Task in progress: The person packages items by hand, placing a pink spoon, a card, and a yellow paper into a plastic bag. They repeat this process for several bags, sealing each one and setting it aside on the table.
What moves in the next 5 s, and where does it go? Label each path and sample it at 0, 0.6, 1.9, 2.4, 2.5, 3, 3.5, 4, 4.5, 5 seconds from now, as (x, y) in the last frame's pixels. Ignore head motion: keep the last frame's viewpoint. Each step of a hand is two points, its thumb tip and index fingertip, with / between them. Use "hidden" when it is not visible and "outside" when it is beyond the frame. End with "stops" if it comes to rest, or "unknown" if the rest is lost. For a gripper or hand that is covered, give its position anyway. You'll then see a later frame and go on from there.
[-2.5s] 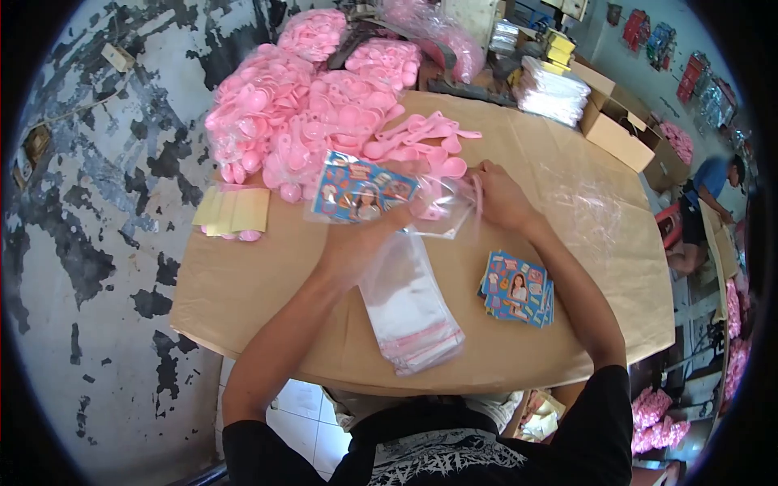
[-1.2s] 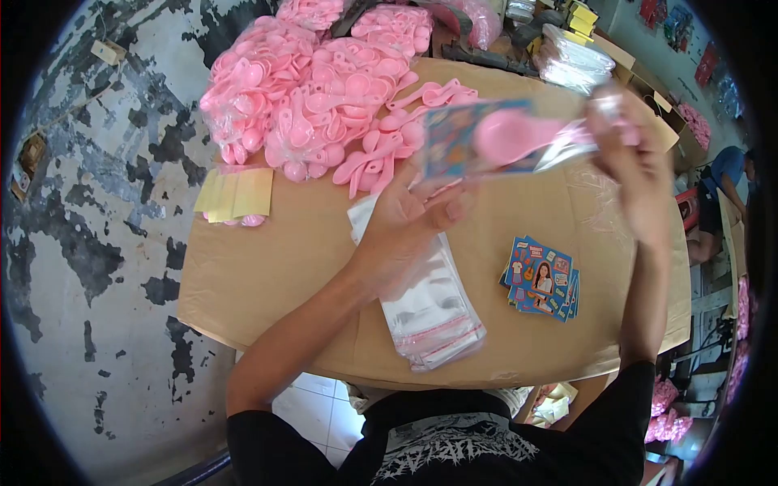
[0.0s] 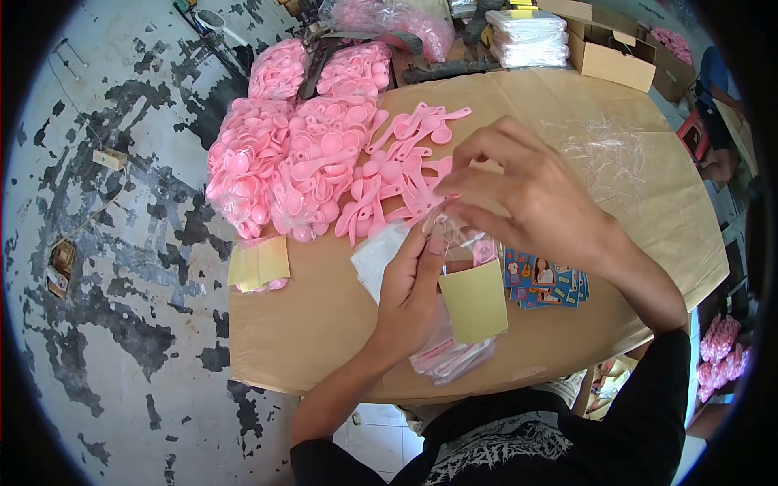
clear plastic bag with printed card: (468, 282) (481, 291) (490, 294) (478, 262) (480, 264) (477, 261) (477, 261) (460, 255) (457, 274) (463, 274)
pink plastic spoon: (484, 253) (493, 259) (502, 269) (488, 237) (490, 237) (491, 239) (491, 242) (472, 230) (467, 240) hidden
left hand: (439, 239)/(450, 208) (456, 256)/(450, 217) (468, 262)/(470, 223) (452, 238)/(466, 223) (453, 240)/(469, 233) (451, 236)/(472, 227) (451, 242)/(472, 231) (431, 231)/(450, 213) (431, 232)/(443, 209) (442, 240)/(456, 223)
right hand: (469, 210)/(458, 191) (476, 225)/(471, 209) (497, 161)/(498, 156) (592, 81)/(580, 67) (587, 83)/(569, 74) (608, 107)/(602, 117) (591, 112)/(590, 107) (488, 243)/(479, 221) (474, 240)/(460, 226) (490, 229)/(465, 225)

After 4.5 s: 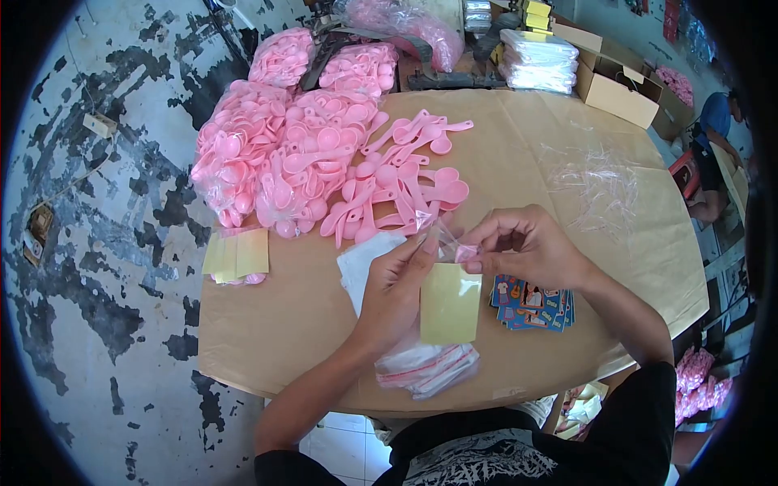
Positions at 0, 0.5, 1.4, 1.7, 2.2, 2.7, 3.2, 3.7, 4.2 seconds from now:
clear plastic bag with printed card: (450, 289) (457, 289) (440, 272) (238, 264) (261, 264) stops
clear plastic bag: hidden hidden hidden hidden hidden (401, 317) (400, 305) (399, 302) (416, 223)
left hand: (429, 243)/(441, 221) (440, 253)/(454, 237) (426, 263)/(407, 230) (230, 239)/(225, 220) (266, 245)/(264, 235) outside unknown
right hand: (473, 256)/(460, 241) (489, 247)/(465, 240) (492, 257)/(471, 214) (509, 231)/(488, 193) (485, 268)/(466, 238) (409, 302)/(425, 265) (428, 288)/(427, 274) (433, 276)/(424, 265) (456, 223)/(453, 214)

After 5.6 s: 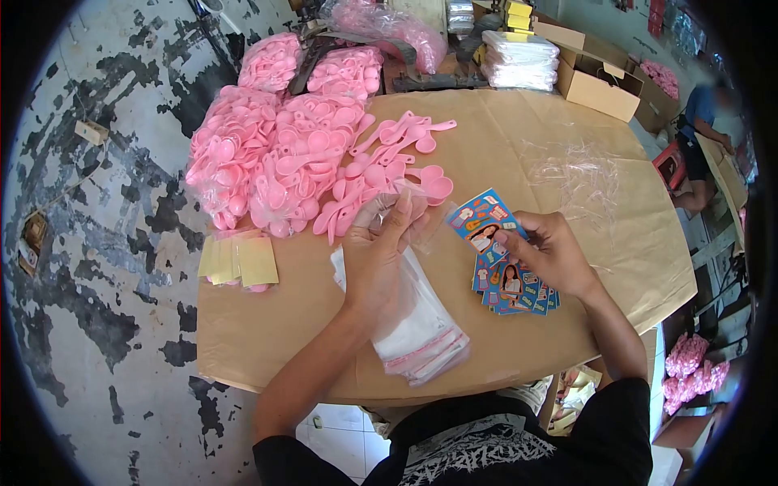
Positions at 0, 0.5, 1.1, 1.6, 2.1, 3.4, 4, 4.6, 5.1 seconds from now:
clear plastic bag: (395, 249) (429, 245) (451, 243) (452, 278) (344, 229) (305, 202) (548, 146) (463, 260) (449, 270)
blue printed card with yellow back: (486, 226) (466, 242) (450, 235) (435, 273) (322, 233) (289, 206) (531, 156) (470, 288) (453, 286)
pink plastic spoon: hidden hidden hidden hidden hidden (407, 170) (531, 170) (457, 245) (439, 245)
left hand: (401, 201)/(406, 192) (462, 235)/(461, 223) (487, 260)/(485, 239) (472, 264)/(479, 225) (388, 237)/(370, 202) (332, 197)/(321, 166) (398, 216)/(373, 167) (460, 239)/(471, 221) (412, 221)/(423, 201)
right hand: (498, 239)/(493, 240) (483, 256)/(474, 255) (481, 251)/(464, 240) (469, 286)/(452, 270) (450, 170)/(447, 192) (440, 165)/(436, 165) (561, 129)/(558, 135) (461, 198)/(444, 173) (437, 203)/(435, 187)

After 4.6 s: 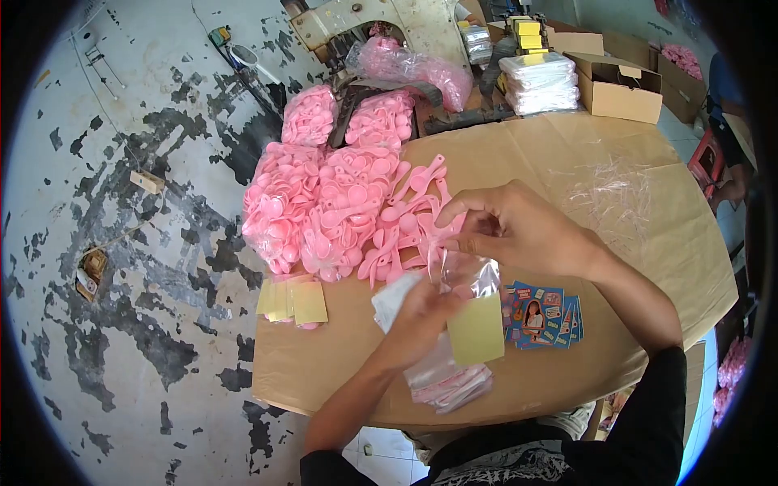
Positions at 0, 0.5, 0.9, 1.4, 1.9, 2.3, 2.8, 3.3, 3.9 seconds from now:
clear plastic bag: (470, 304) (464, 313) (474, 327) (458, 297) (456, 280) (454, 282) (455, 283) (449, 283) (447, 284)
blue printed card with yellow back: (475, 329) (467, 327) (476, 340) (461, 312) (460, 299) (457, 301) (457, 303) (451, 296) (447, 289)
pink plastic spoon: (463, 292) (452, 291) (464, 299) (447, 274) (444, 261) (442, 263) (444, 266) (435, 259) hidden
left hand: (466, 286)/(481, 266) (428, 271)/(440, 251) (448, 281)/(457, 265) (428, 255)/(441, 239) (427, 256)/(444, 243) (426, 253)/(447, 244) (429, 254)/(451, 246) (419, 251)/(434, 230) (418, 258)/(433, 250)
right hand: (461, 251)/(447, 229) (447, 254)/(444, 240) (456, 264)/(459, 253) (565, 155)/(556, 151) (538, 201)/(523, 203) (541, 192)/(536, 190) (583, 174)/(566, 146) (445, 269)/(440, 256) (469, 248)/(444, 247)

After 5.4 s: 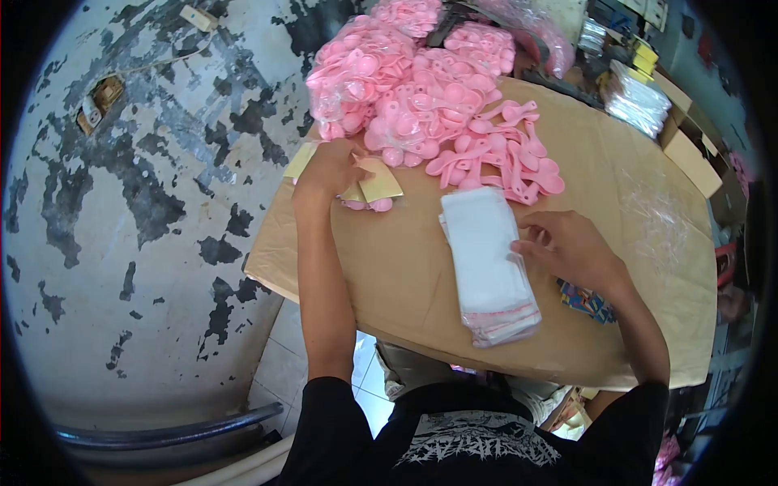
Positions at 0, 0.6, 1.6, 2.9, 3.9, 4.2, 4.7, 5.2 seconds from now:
clear plastic bag: (489, 261) (499, 257) (544, 231) (467, 242) (534, 257) (517, 263) (408, 263) (418, 262)
blue printed card with yellow back: (586, 299) (586, 299) (586, 299) (570, 268) (528, 273) (518, 277) (409, 274) (415, 272)
left hand: (366, 171)/(358, 151) (486, 300)/(500, 276) (543, 290)/(539, 227) (528, 237)/(532, 223) (565, 281)/(562, 236) (487, 239)/(505, 206) (462, 266)/(435, 225) (475, 272)/(448, 222)
right hand: (522, 245)/(527, 228) (536, 226)/(537, 226) (588, 215)/(585, 238) (599, 269)/(593, 263) (557, 282)/(551, 278) (537, 273)/(535, 274) (543, 116)/(541, 121) (505, 116)/(502, 104)

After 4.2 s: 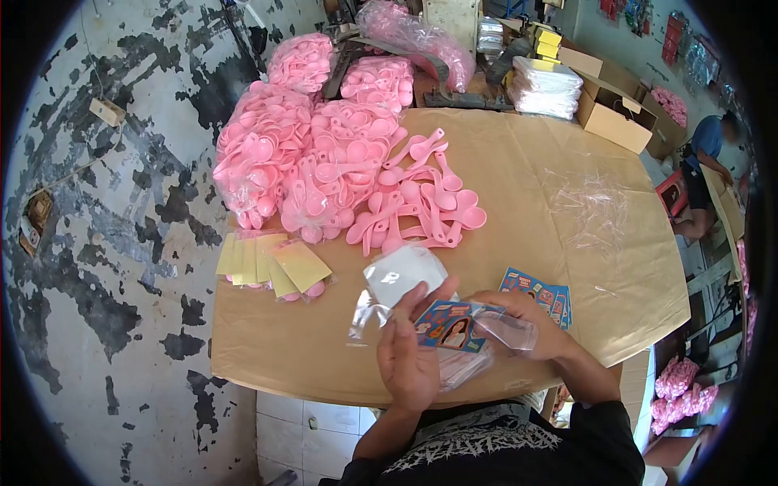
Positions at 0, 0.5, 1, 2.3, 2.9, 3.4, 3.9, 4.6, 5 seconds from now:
clear plastic bag: (450, 324) (345, 359) (355, 355) (535, 326) (538, 303) (547, 324) (542, 313) (557, 305) (568, 305)
blue printed card with yellow back: (458, 326) (355, 357) (360, 353) (516, 330) (520, 322) (527, 343) (524, 331) (528, 327) (541, 326)
pink plastic spoon: hidden (415, 147) hidden (515, 313) (519, 297) (531, 316) (526, 307) (534, 305) (547, 303)
left hand: (410, 324)/(424, 278) (393, 356)/(360, 324) (408, 355)/(371, 317) (551, 330)/(525, 292) (508, 285)/(510, 265) (529, 290)/(531, 273) (516, 288)/(531, 266) (535, 286)/(541, 265) (551, 285)/(551, 261)
right hand: (471, 329)/(470, 327) (449, 151)/(449, 155) (412, 157)/(407, 145) (557, 301)/(558, 276) (547, 262)/(543, 242) (547, 274)/(546, 260) (637, 214)/(637, 213) (604, 267)/(590, 262) (610, 293)/(602, 265)

